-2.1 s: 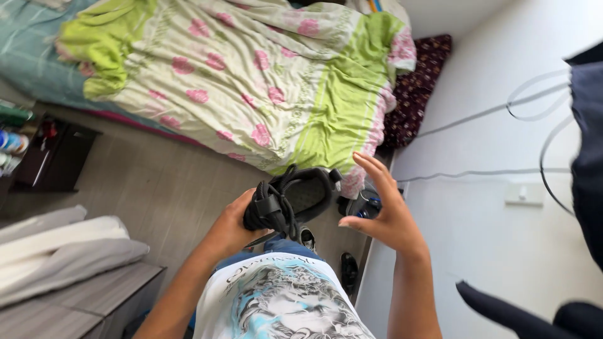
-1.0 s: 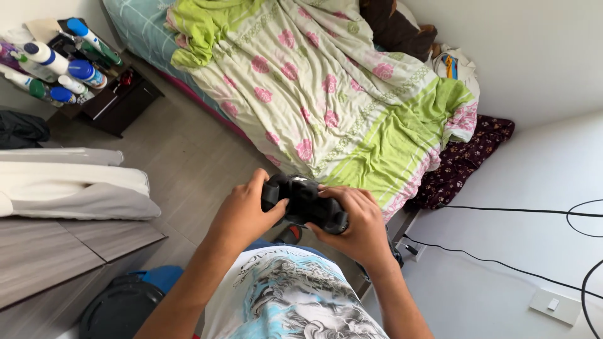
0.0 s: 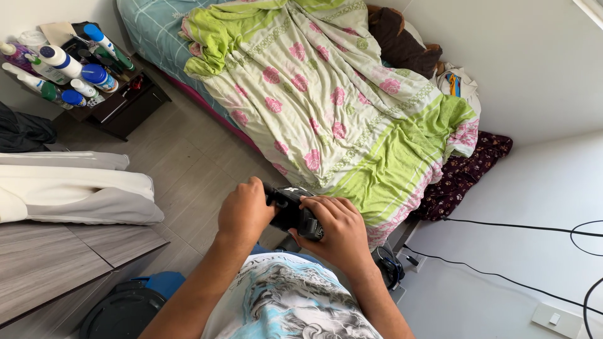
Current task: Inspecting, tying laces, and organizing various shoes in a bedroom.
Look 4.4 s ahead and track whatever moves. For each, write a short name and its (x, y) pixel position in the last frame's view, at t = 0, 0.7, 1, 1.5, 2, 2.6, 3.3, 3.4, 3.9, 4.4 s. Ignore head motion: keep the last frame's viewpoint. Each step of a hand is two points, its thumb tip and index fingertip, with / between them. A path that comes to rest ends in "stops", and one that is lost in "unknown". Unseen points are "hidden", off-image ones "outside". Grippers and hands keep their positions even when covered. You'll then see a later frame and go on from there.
black sneaker with cream sole: (293, 211) (286, 197) (275, 200) (195, 174) (162, 147) (197, 119) (240, 96) (242, 95) (250, 100) (238, 92)
left hand: (272, 206)/(256, 197) (261, 187)/(262, 173) (250, 197)/(258, 178) (180, 178)/(187, 153) (157, 164)/(161, 128) (199, 117)/(202, 87) (267, 106)/(253, 80) (276, 100)/(257, 79) (256, 139)/(203, 89) (239, 124)/(203, 92)
right hand: (295, 232)/(304, 203) (302, 217)/(310, 190) (296, 215)/(302, 186) (240, 199)/(241, 158) (234, 144)/(227, 125) (258, 120)/(251, 101) (265, 81)/(254, 95) (267, 81)/(259, 94) (258, 77)/(256, 89) (255, 80)/(254, 90)

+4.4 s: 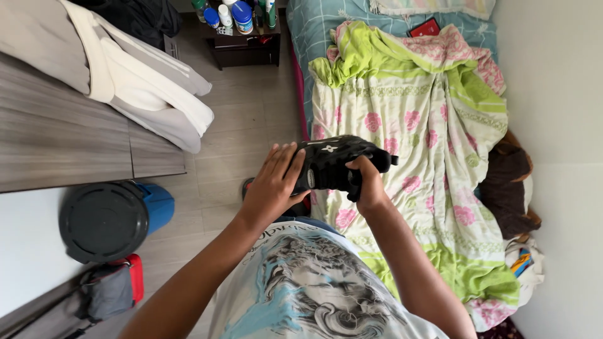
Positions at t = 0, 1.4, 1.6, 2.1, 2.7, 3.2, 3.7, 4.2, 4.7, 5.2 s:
black sneaker with cream sole: (330, 164) (261, 142) (255, 137) (253, 124) (231, 161) (234, 172) (226, 155) (238, 155) (228, 167) (229, 172)
left hand: (308, 192)/(302, 150) (235, 169)/(228, 125) (236, 171)/(218, 129) (231, 180)/(208, 133) (197, 163)/(197, 157) (205, 202)/(202, 199) (211, 185)/(210, 186) (230, 189)/(227, 185) (228, 204)/(222, 175) (220, 168)/(210, 141)
right hand: (352, 162)/(344, 166) (273, 148)/(274, 145) (234, 151)/(261, 136) (234, 152)/(248, 128) (260, 193)/(249, 194) (273, 200)/(263, 192) (287, 175)/(269, 146) (258, 182)/(239, 190) (260, 179)/(260, 179) (242, 180)/(244, 189)

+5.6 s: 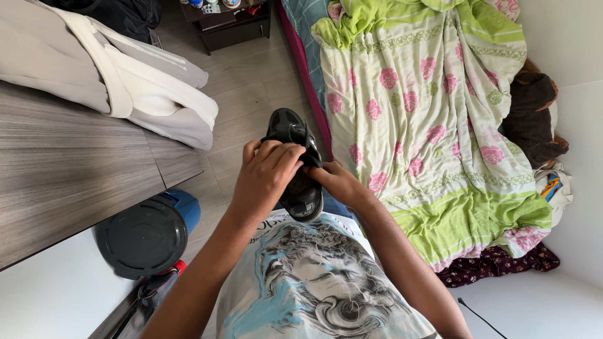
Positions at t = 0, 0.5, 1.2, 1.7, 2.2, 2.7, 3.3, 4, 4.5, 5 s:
black sneaker with cream sole: (296, 163) (295, 166) (296, 168) (298, 164) (298, 165) (295, 157) (316, 114) (342, 54) (344, 61) (330, 54)
left hand: (300, 164)/(299, 147) (290, 166)/(291, 165) (281, 168)/(267, 128) (289, 173)/(284, 169) (285, 182)/(270, 185) (296, 164)/(264, 129) (312, 116)/(297, 96) (339, 62)/(330, 31) (336, 50)/(333, 23) (313, 47)/(301, 15)
right hand: (312, 172)/(309, 176) (308, 177)/(309, 183) (312, 176)/(308, 175) (315, 170)/(312, 169) (312, 173)/(311, 165) (313, 170)/(307, 162) (341, 127)/(339, 104) (361, 60)/(343, 23) (359, 43)/(333, 29) (347, 34)/(326, 21)

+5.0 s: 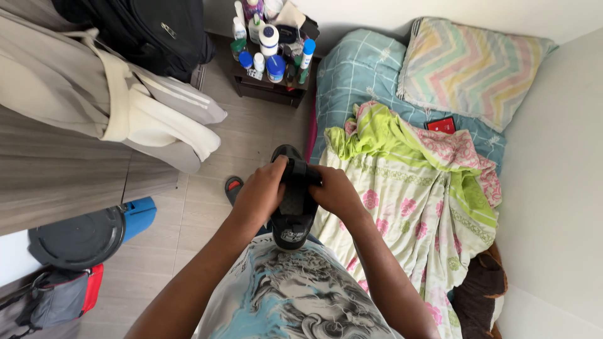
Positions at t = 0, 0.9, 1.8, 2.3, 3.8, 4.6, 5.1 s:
black sneaker with cream sole: (293, 196) (206, 154) (185, 130) (146, 154) (143, 255) (151, 254) (149, 256)
left hand: (282, 184)/(284, 158) (198, 144)/(190, 125) (177, 140)/(154, 133) (152, 181)/(153, 197) (122, 332)/(124, 302) (167, 322)/(166, 297) (163, 309)/(172, 288)
right hand: (315, 187)/(305, 167) (220, 137)/(210, 121) (169, 105)/(142, 88) (135, 128)/(100, 125) (128, 195)/(135, 188) (155, 210)/(153, 199) (142, 221)/(152, 198)

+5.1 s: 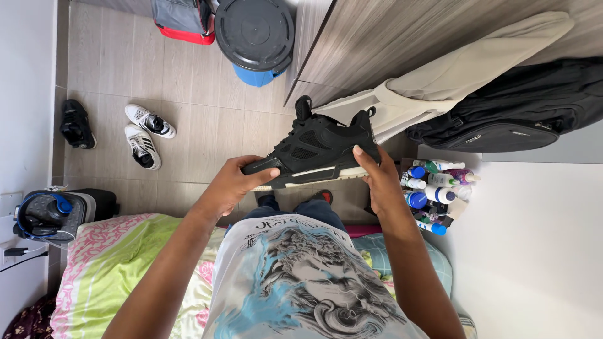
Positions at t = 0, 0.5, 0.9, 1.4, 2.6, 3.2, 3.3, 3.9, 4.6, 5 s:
black sneaker with cream sole: (316, 151) (320, 158) (333, 157) (330, 159) (334, 170) (349, 159) (352, 159) (360, 169) (354, 186) (350, 188)
left hand: (276, 174)/(275, 167) (279, 176)/(276, 163) (287, 172)/(282, 163) (283, 175)/(277, 160) (269, 149)/(285, 166) (266, 149)/(292, 146) (273, 163)/(295, 148) (286, 174)/(298, 153) (308, 196)/(309, 172) (310, 205)/(307, 179)
right hand: (360, 152)/(359, 143) (370, 157)/(364, 136) (391, 147)/(384, 129) (388, 149)/(375, 132) (389, 158)/(367, 137) (413, 157)/(402, 133) (414, 156)/(405, 135) (422, 175)/(427, 130) (407, 196)/(414, 150) (409, 196)/(412, 148)

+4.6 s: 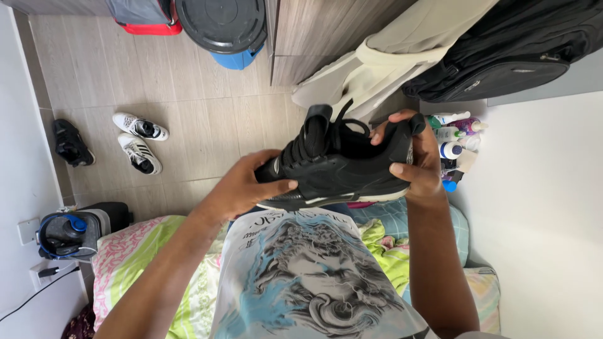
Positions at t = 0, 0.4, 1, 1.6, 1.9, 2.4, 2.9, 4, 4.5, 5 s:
black sneaker with cream sole: (337, 168) (334, 171) (332, 164) (352, 168) (376, 164) (425, 159) (472, 152) (497, 116) (473, 114) (502, 98)
left hand: (292, 187)/(291, 160) (296, 195)/(291, 167) (293, 174)/(292, 169) (314, 171)/(310, 162) (345, 163)/(334, 158) (404, 156)/(386, 158) (448, 136)/(427, 139) (447, 86)/(444, 86) (403, 40)/(413, 44) (484, 65)/(503, 51)
right hand: (394, 170)/(394, 118) (396, 170)/(392, 116) (384, 141)/(372, 109) (406, 146)/(395, 134) (436, 143)/(417, 134) (480, 141)/(460, 128) (523, 149)/(512, 129) (560, 124)/(550, 105) (558, 126)/(539, 111) (541, 119)/(522, 115)

